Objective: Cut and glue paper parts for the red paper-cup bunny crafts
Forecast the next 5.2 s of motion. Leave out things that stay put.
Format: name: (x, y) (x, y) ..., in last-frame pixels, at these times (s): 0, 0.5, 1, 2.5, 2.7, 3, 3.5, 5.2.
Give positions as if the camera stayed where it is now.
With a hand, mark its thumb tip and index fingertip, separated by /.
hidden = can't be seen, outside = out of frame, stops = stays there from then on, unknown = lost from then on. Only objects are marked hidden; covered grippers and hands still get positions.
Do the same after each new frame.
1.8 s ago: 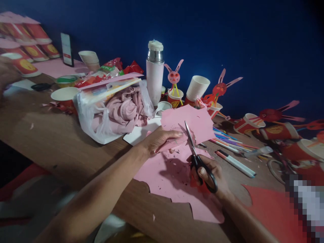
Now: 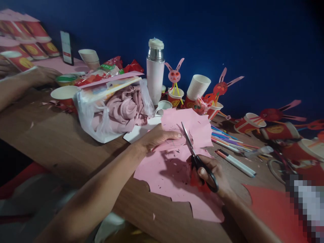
black-handled scissors: (195, 159) (195, 159) (195, 160) (196, 160) (197, 157) (210, 148) (198, 156) (194, 158)
small pink paper piece: (185, 128) (185, 129) (185, 132) (184, 134) (187, 132) (207, 122) (198, 129) (192, 132)
left hand: (182, 137)/(182, 133) (181, 138)/(182, 132) (180, 139)/(182, 134) (179, 141)/(181, 140) (182, 133)/(180, 133) (157, 104)/(170, 112) (191, 134)/(189, 148) (186, 133)/(185, 143)
right hand: (197, 168)/(188, 166) (198, 170)/(188, 169) (200, 170)/(194, 173) (201, 172)/(197, 174) (202, 166)/(195, 168) (211, 154)/(199, 150) (196, 165)/(186, 158) (194, 166)/(184, 163)

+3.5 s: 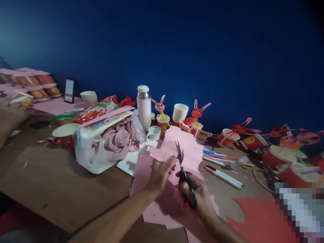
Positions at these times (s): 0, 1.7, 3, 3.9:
small pink paper piece: (180, 150) (177, 152) (174, 154) (174, 154)
left hand: (174, 155)/(175, 167) (171, 154)/(172, 163) (171, 155)/(168, 161) (170, 151)/(170, 154)
right hand: (180, 182)/(175, 178) (179, 184)/(173, 183) (178, 184)/(184, 191) (177, 184)/(185, 193)

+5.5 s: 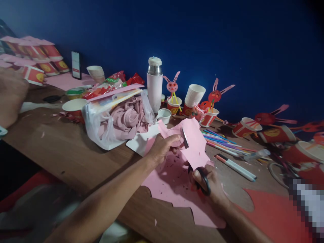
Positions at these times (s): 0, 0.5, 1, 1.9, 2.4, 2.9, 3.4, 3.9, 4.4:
small pink paper piece: (186, 139) (184, 139) (183, 138) (180, 137) (179, 136) (178, 136) (177, 137) stops
right hand: (191, 170)/(194, 186) (190, 171)/(195, 184) (188, 171)/(195, 184) (189, 172)/(187, 174) (190, 171)/(183, 168) (189, 172)/(184, 172) stops

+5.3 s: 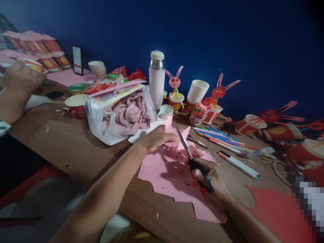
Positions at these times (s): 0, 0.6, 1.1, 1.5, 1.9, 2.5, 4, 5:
left hand: (179, 139)/(176, 139) (183, 137)/(176, 140) (184, 136)/(176, 139) (181, 138)/(177, 140) (180, 139)/(177, 140) (180, 140)/(178, 142) (181, 139)/(176, 136) (183, 134)/(177, 133)
right hand: (192, 170)/(186, 169) (191, 168)/(188, 167) (194, 169)/(187, 166) (195, 169)/(187, 167) (192, 171)/(186, 167) (192, 172)/(186, 169) (193, 172)/(192, 172) (194, 168)/(195, 171)

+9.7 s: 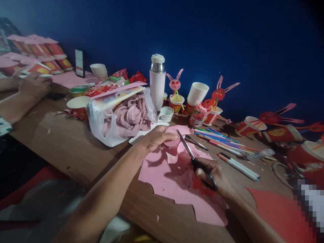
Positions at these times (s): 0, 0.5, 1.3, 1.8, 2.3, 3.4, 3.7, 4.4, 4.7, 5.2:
left hand: (181, 137)/(175, 137) (180, 139)/(174, 139) (181, 144)/(180, 141) (179, 144)/(180, 140) (182, 139)/(176, 139) (183, 137)/(173, 140) (182, 137)/(174, 140) (182, 140)/(174, 144) stops
right hand: (195, 170)/(191, 171) (197, 172)/(196, 174) (195, 174)/(197, 175) (195, 175)/(197, 176) (197, 169)/(193, 169) (198, 171)/(192, 171) (197, 171)/(193, 172) (197, 173)/(195, 173) (197, 174)/(200, 177) (197, 173)/(199, 175)

